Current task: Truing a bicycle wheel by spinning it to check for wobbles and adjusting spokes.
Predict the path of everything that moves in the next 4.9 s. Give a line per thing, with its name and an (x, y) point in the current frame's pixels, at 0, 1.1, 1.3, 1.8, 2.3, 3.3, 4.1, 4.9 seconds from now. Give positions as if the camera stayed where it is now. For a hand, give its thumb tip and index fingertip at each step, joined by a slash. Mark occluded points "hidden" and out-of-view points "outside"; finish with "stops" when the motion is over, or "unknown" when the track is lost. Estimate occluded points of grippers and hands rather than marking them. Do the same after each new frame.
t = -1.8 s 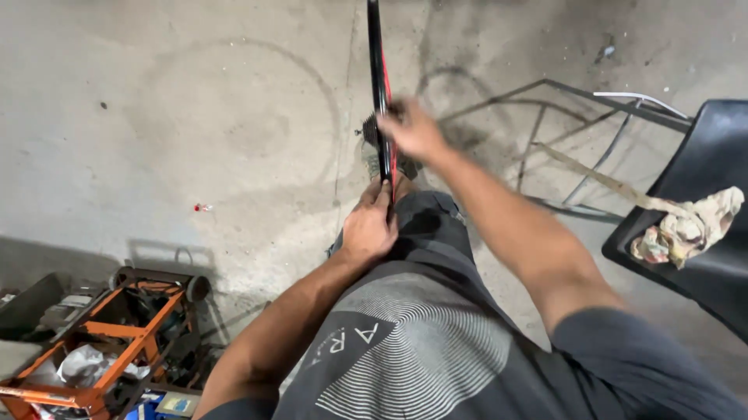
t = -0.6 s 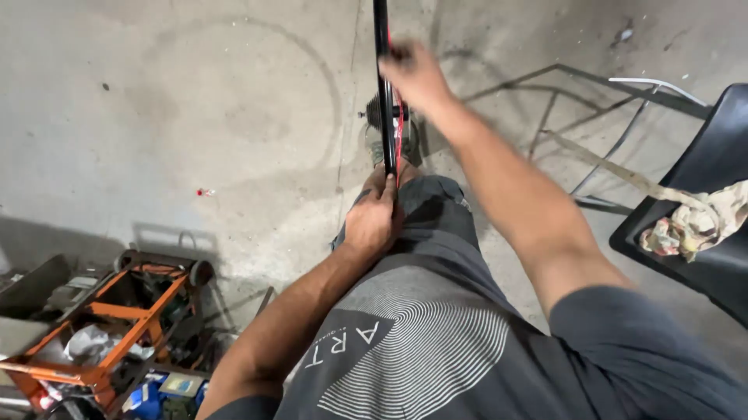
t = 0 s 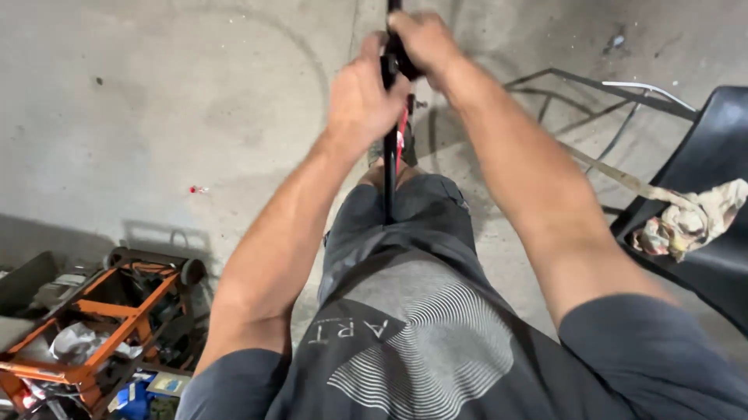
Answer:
black and red bicycle wheel: (392, 105) (390, 102) (398, 104) (392, 98) (383, 92) (394, 104) (407, 99) (392, 110)
left hand: (398, 84)/(388, 49) (399, 182)/(393, 153) (410, 105)/(404, 87) (395, 203)/(389, 172) (390, 198)/(388, 164) (394, 202)/(391, 173) (412, 161)/(403, 146) (395, 204)/(388, 178)
right hand: (391, 26)/(393, 44) (384, 140)/(392, 146) (393, 57)/(397, 80) (395, 15)/(400, 33) (376, 113)/(394, 98) (395, 3)/(390, 27) (397, 120)/(401, 124) (391, 21)/(381, 36)

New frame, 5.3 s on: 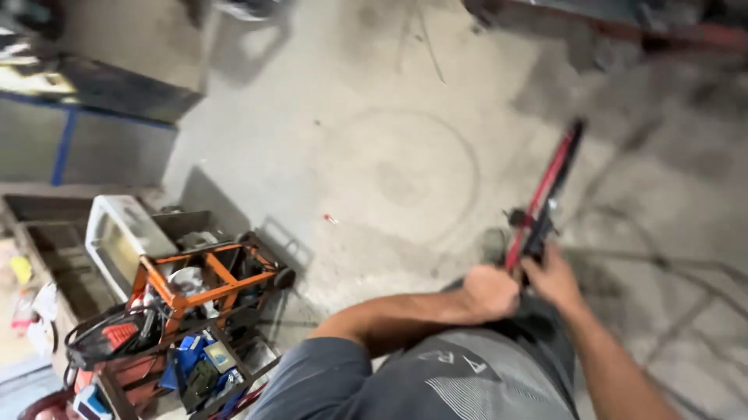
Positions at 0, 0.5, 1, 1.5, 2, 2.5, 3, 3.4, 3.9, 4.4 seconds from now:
black and red bicycle wheel: (539, 210) (547, 219) (553, 224) (548, 219) (542, 210) (547, 214) (542, 216) (526, 209) (548, 213) (544, 219)
left hand: (512, 288)/(507, 285) (576, 214)/(572, 187) (513, 306)/(523, 279) (509, 294)/(516, 274) (508, 284)/(509, 269) (531, 263)/(532, 239) (512, 288)/(517, 266) (501, 280)/(500, 269) (555, 219)/(552, 192) (508, 293)/(518, 274)
right hand: (521, 251)/(539, 241) (577, 167)/(576, 173) (582, 160)/(566, 168) (580, 158)/(565, 164) (517, 249)/(524, 252) (572, 157)/(565, 174) (567, 160)/(567, 164) (508, 248)/(512, 249) (568, 157)/(561, 169) (574, 157)/(577, 161)

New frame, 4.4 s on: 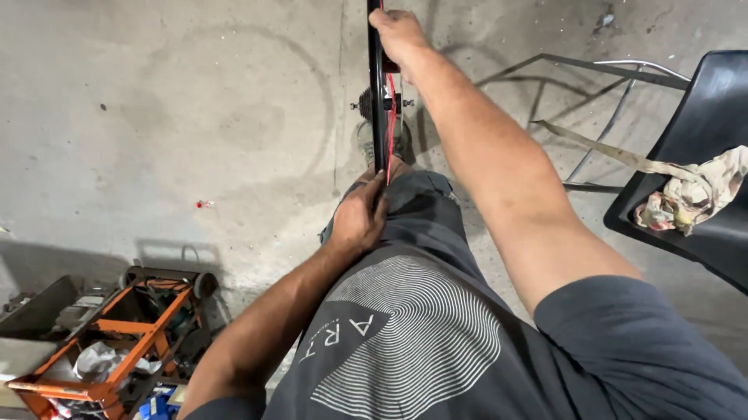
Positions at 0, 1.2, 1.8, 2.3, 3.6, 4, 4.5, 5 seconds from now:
black and red bicycle wheel: (380, 102) (387, 99) (384, 94) (400, 95) (393, 90) (391, 90) (391, 93) (397, 80)
left hand: (385, 197)/(385, 172) (389, 197)/(388, 167) (389, 186)/(387, 160) (405, 60)/(393, 36) (395, 170)/(388, 162) (405, 114)/(394, 106) (396, 187)/(390, 168) (402, 177)/(399, 164)
right hand: (373, 14)/(381, 16) (384, 8)/(380, 29) (379, 123)/(396, 104) (398, 13)/(395, 22) (388, 129)/(399, 118) (387, 77)/(394, 99) outside/(401, 10) (393, 86)/(406, 69)

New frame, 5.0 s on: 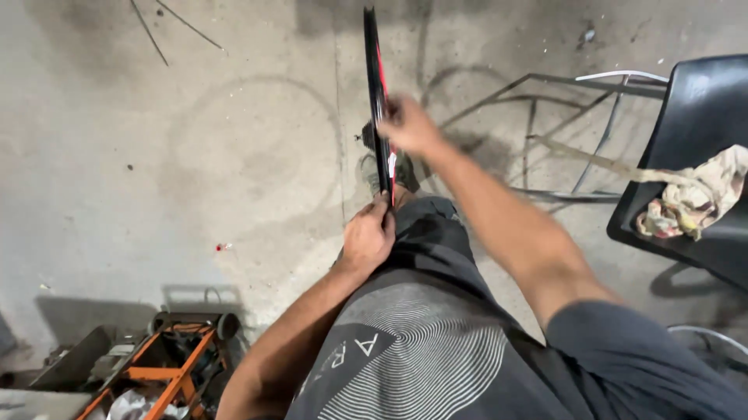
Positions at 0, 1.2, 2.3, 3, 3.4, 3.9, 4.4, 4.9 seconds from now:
black and red bicycle wheel: (381, 123) (373, 136) (372, 144) (374, 148) (379, 150) (378, 156) (371, 156) (375, 151)
left hand: (395, 211)/(391, 198) (383, 216)/(379, 194) (372, 173)/(358, 137) (379, 232)/(381, 211) (386, 205)/(379, 203) (378, 239)/(376, 215) (376, 234)/(375, 210) (388, 199)/(376, 181)
right hand: (377, 129)/(390, 112) (363, 66)/(364, 84) (363, 72)/(371, 88) (372, 152)/(389, 137) (377, 171)/(388, 174) (371, 77)/(367, 96) (360, 128)/(374, 108) (364, 150)/(373, 149)

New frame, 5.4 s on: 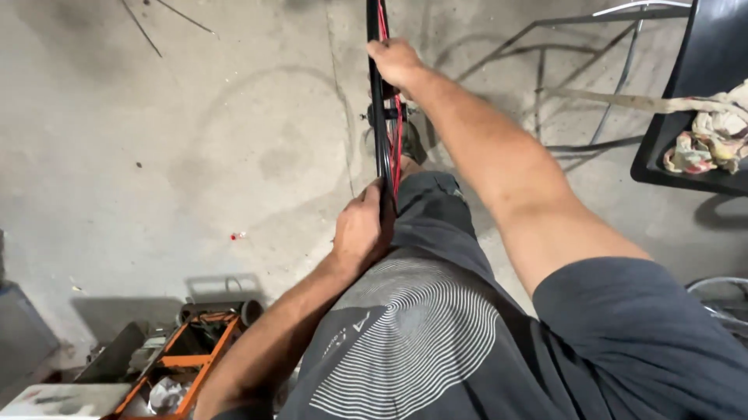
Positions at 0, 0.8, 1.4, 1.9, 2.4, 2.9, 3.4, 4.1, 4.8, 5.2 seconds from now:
black and red bicycle wheel: (382, 113) (371, 110) (376, 108) (368, 99) (376, 95) (386, 101) (377, 102) (388, 100) (384, 89) (394, 93)
left hand: (385, 205)/(381, 179) (385, 198)/(381, 170) (364, 73)/(352, 42) (386, 174)/(377, 154) (391, 177)/(386, 171) (381, 89)/(371, 63) (396, 191)/(391, 168) (406, 193)/(402, 170) (403, 174)/(399, 155) (391, 45)/(375, 29)
right hand: (371, 47)/(379, 54) (373, 127)/(381, 101) (352, 29)/(359, 47) (346, 21)/(348, 40) (373, 135)/(392, 124) (373, 43)/(378, 61) (358, 10)/(363, 20) (359, 16)/(369, 28) (385, 140)/(401, 132) (380, 33)/(386, 53)

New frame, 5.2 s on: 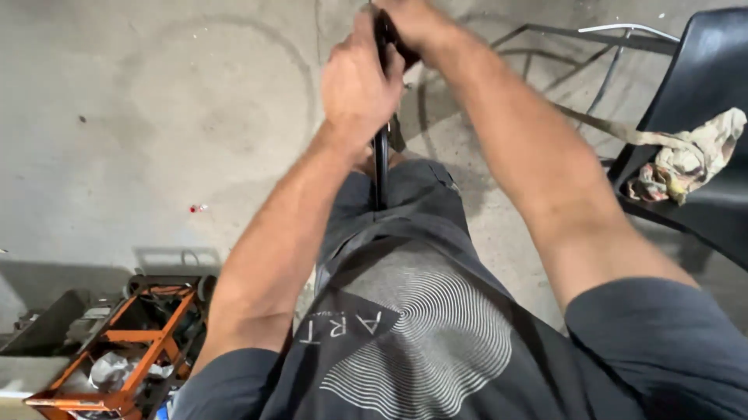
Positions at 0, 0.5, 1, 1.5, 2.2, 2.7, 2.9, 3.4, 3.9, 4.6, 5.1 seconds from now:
black and red bicycle wheel: (383, 93) (379, 80) (380, 82) (383, 87) (391, 90) (372, 83) (371, 82) (362, 69) (356, 77) (354, 85) (373, 97)
left hand: (388, 47)/(373, 26) (384, 175)/(378, 153) (383, 170)/(380, 146) (378, 171)/(372, 157) (389, 164)/(378, 138) (375, 179)/(374, 155) (373, 174)/(370, 150) (379, 152)/(367, 131) (364, 178)/(358, 155) (365, 174)/(364, 163) (376, 90)/(358, 49)
right hand: (374, 23)/(377, 46) (372, 5)/(368, 26) (377, 1)/(381, 5) (372, 131)/(381, 103) (376, 21)/(383, 14) (368, 10)/(376, 2) (367, 17)/(379, 5) (361, 105)/(372, 100) outside (352, 136)/(367, 128) (368, 9)/(365, 30)

